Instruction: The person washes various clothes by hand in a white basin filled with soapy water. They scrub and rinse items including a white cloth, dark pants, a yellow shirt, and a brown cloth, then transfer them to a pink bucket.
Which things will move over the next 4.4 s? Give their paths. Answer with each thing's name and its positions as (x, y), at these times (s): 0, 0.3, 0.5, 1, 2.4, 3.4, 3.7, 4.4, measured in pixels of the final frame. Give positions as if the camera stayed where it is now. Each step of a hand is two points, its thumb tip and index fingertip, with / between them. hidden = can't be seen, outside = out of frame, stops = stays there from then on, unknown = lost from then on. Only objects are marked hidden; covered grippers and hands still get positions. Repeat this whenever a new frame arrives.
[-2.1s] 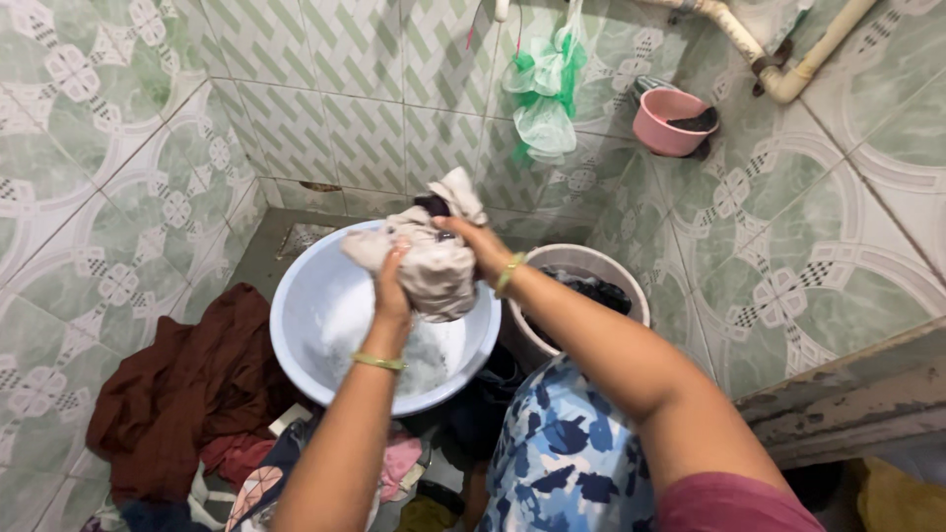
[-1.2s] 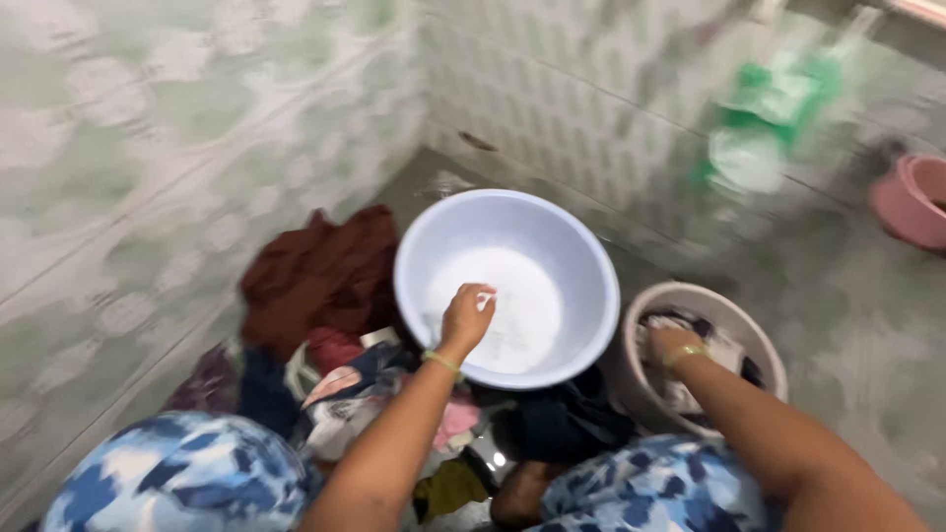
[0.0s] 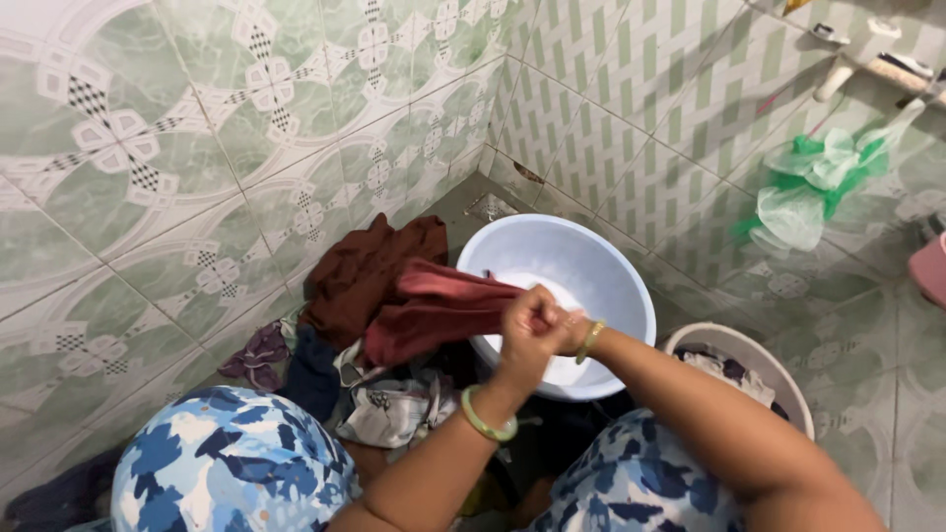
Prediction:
red cloth: (440, 307) (517, 277) (609, 233) (603, 258) (532, 304) (530, 307) (542, 314) (575, 275)
left hand: (574, 314)/(546, 315) (591, 334)/(526, 273) (509, 317)/(457, 279) (569, 259)/(567, 220) (527, 281)/(525, 275) (528, 267)/(525, 266) (524, 275)/(521, 274) (535, 248)/(567, 252)
right hand: (532, 342)/(516, 312) (582, 240)/(543, 243) (701, 210)/(654, 199) (645, 289)/(632, 257) (504, 364)/(508, 358) (510, 332)/(524, 305) (496, 341)/(503, 324) (579, 273)/(574, 254)

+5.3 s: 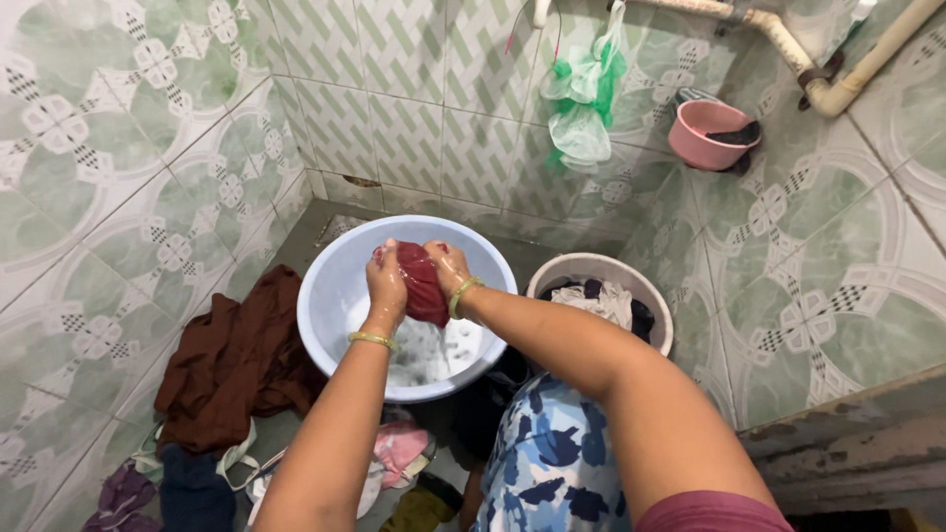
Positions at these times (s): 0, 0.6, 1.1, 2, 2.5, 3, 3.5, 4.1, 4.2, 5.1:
red cloth: (420, 281) (535, 222) (570, 290) stops
grey and pink patterned cloth: (370, 465) (370, 465) (370, 465) (360, 452) (377, 450) (247, 350) (197, 435) (205, 468) stops
large brown garment: (236, 362) (236, 362) (236, 362) (236, 362) (236, 362) (236, 362) (236, 362) (236, 362) (242, 350) (383, 233)
left hand: (388, 242)/(403, 252) (392, 285)/(385, 271) (367, 329)/(367, 325) (324, 409)/(303, 409) (346, 421)/(332, 420) (213, 386)/(195, 384) (175, 442)/(144, 469) (289, 382)/(271, 371) (274, 373)/(259, 366) (357, 335)/(255, 332)
right hand: (424, 245)/(421, 256) (560, 193)/(559, 201) (580, 305)/(597, 273) (479, 327)/(476, 308) (458, 321)/(453, 304) (458, 325)/(452, 307) (463, 324)/(458, 306) (472, 319)/(469, 303) (472, 322)/(468, 305) (485, 196)/(489, 171)

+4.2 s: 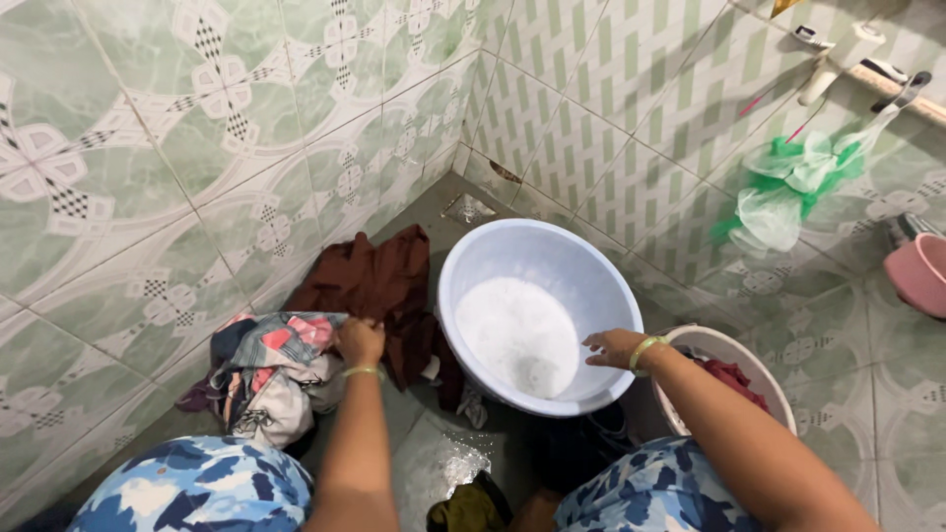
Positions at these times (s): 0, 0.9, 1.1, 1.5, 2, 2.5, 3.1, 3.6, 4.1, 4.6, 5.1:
large brown garment: (370, 288) (595, 260) (602, 266) (533, 301) (634, 282) (554, 316) (533, 307) (529, 310) (536, 315) (523, 323) (527, 326)
left hand: (383, 321)/(373, 308) (509, 334)/(433, 292) (461, 326)/(429, 305) (518, 284)/(522, 257) (510, 357)/(501, 303) (526, 289)/(514, 269) (508, 273)/(505, 270) stops
right hand: (589, 362)/(586, 342) (692, 259)/(706, 236) (708, 271)/(716, 254) (577, 348)/(600, 257) (689, 274)/(741, 237) (558, 377)/(571, 308) (483, 362)/(486, 337) (539, 323)/(538, 313) (477, 355)/(487, 322) (539, 311)/(550, 305) (475, 358)/(486, 330)

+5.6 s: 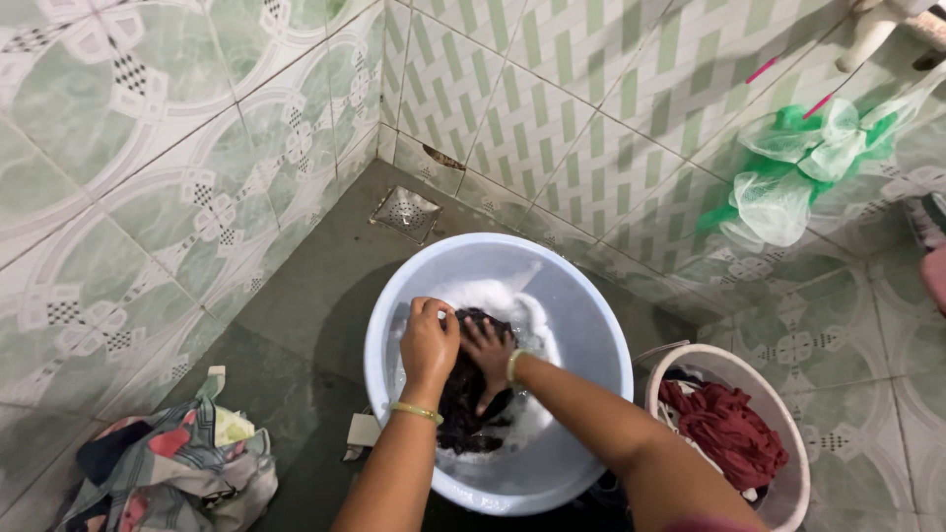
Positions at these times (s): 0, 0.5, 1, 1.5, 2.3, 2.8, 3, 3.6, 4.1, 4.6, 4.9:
large brown garment: (473, 381) (464, 392) (549, 337) (550, 363) (551, 354) (557, 333) (697, 320) outside outside outside hidden
left hand: (451, 313)/(447, 312) (448, 314)/(443, 312) (468, 302)/(503, 302) (501, 320)/(534, 304) (541, 292)/(524, 289) (506, 264)/(490, 248) (517, 250)/(508, 251) (755, 499)/(741, 455) (712, 451)/(714, 403) unknown
right hand: (487, 402)/(458, 331) (441, 364)/(459, 344) (583, 315)/(596, 278) (586, 313)/(551, 298) (568, 303)/(531, 305) (587, 306)/(579, 283) (689, 289)/(697, 247) outside outside outside outside

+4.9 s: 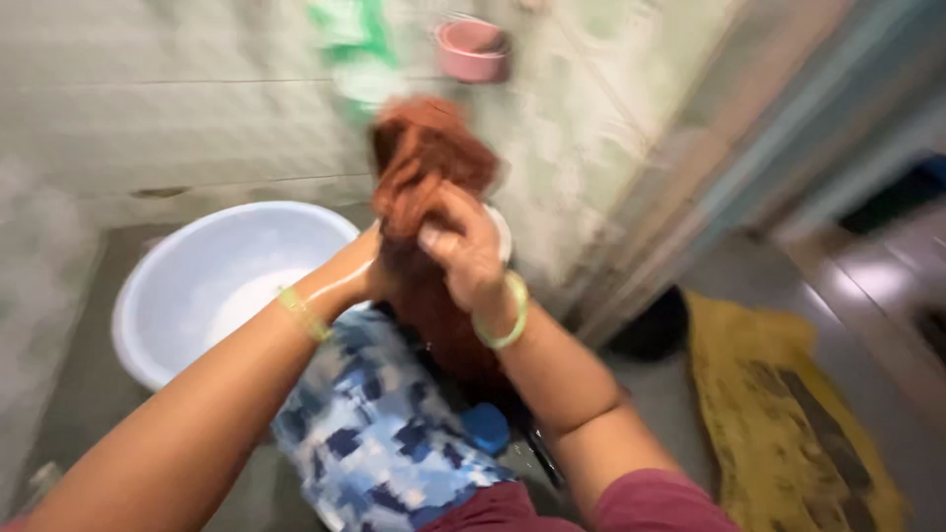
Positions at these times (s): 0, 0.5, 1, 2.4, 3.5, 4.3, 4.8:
rust-brown cloth: (432, 222) outside outside (294, 320) (287, 327) (282, 333) (299, 333)
left hand: (431, 275)/(446, 236) outside outside (196, 333)/(191, 342) stops
right hand: (430, 235)/(411, 210) (171, 312)/(122, 210) (187, 224)/(158, 221) (277, 378)/(274, 366) (302, 314)/(285, 272) (307, 311)/(278, 290) (295, 353)/(278, 331)

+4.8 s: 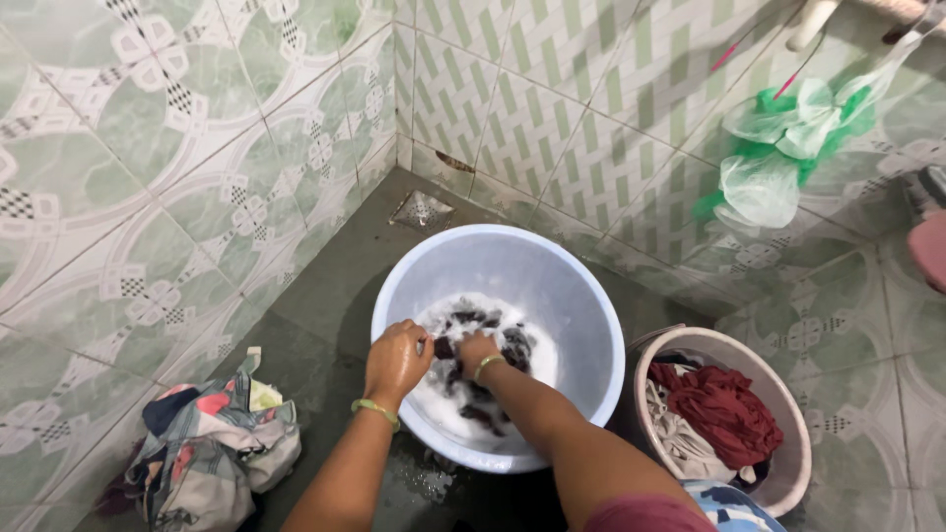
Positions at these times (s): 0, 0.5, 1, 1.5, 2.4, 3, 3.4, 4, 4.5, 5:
rust-brown cloth: (480, 362) (515, 323) (550, 351) (542, 332) (509, 348) (509, 351) (512, 358) (570, 352) (681, 472) (655, 452)
pale pink bucket: (718, 420) (718, 420) (718, 420) (718, 420) (726, 429) (717, 333) (735, 323) stops
dark navy garment: (573, 491) (573, 491) (573, 491) (573, 491) (573, 491) (573, 491) (557, 487) (643, 407) (655, 419) (639, 407)
left hand: (430, 340)/(423, 345) (443, 323)/(435, 321) (495, 306)/(542, 296) (520, 304)/(516, 293) (487, 325)/(489, 324) (491, 328)/(494, 331) (494, 334)/(496, 333) (552, 328)/(544, 328) (652, 464)/(633, 439) (492, 530)/(496, 491)
right hand: (465, 377)/(460, 342) (530, 305)/(534, 272) (594, 344)/(585, 299) (592, 327)/(582, 294) (629, 449)/(656, 390) (663, 347)/(659, 317) outside/(568, 441) (677, 435)/(669, 409) (668, 492)/(672, 443) (667, 442)/(672, 423)

